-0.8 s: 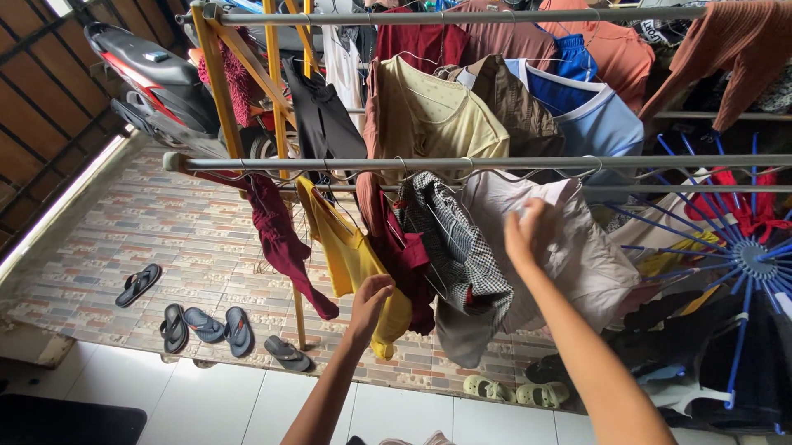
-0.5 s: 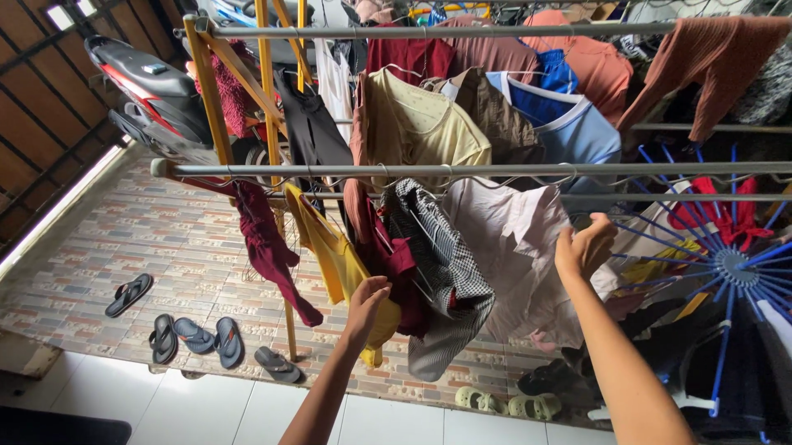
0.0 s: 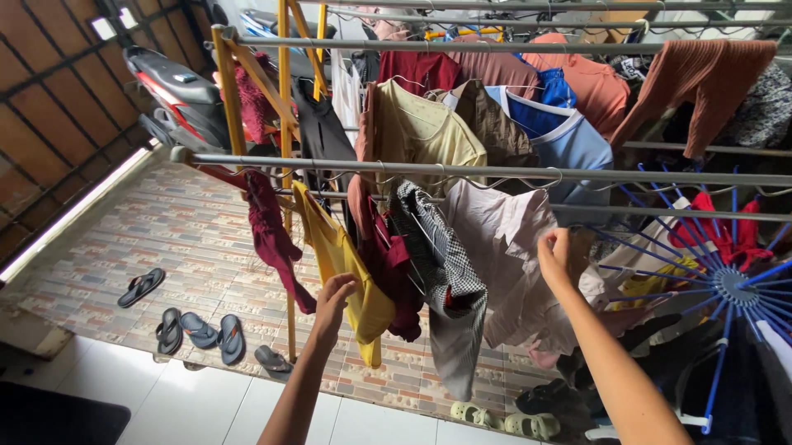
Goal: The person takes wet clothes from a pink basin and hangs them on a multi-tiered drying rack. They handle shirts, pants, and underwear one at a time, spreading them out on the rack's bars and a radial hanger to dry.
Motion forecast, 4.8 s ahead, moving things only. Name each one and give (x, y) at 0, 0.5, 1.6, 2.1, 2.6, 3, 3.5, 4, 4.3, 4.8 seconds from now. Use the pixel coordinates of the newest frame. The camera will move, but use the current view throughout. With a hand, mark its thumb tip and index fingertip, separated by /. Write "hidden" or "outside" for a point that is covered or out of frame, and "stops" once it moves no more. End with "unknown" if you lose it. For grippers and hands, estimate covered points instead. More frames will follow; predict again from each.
left hand: (354, 282)/(352, 274) (316, 328)/(317, 315) (487, 340)/(477, 325) (615, 303)/(603, 290) (677, 303)/(663, 291) (669, 308)/(658, 298) (599, 297)/(588, 286) (507, 315)/(495, 303) (482, 331)/(470, 319) (505, 340)/(489, 325)
right hand: (544, 240)/(549, 240) (558, 284)/(562, 291) outside outside outside outside outside (752, 296)/(752, 291) (704, 288)/(705, 281) (675, 282)/(676, 277)

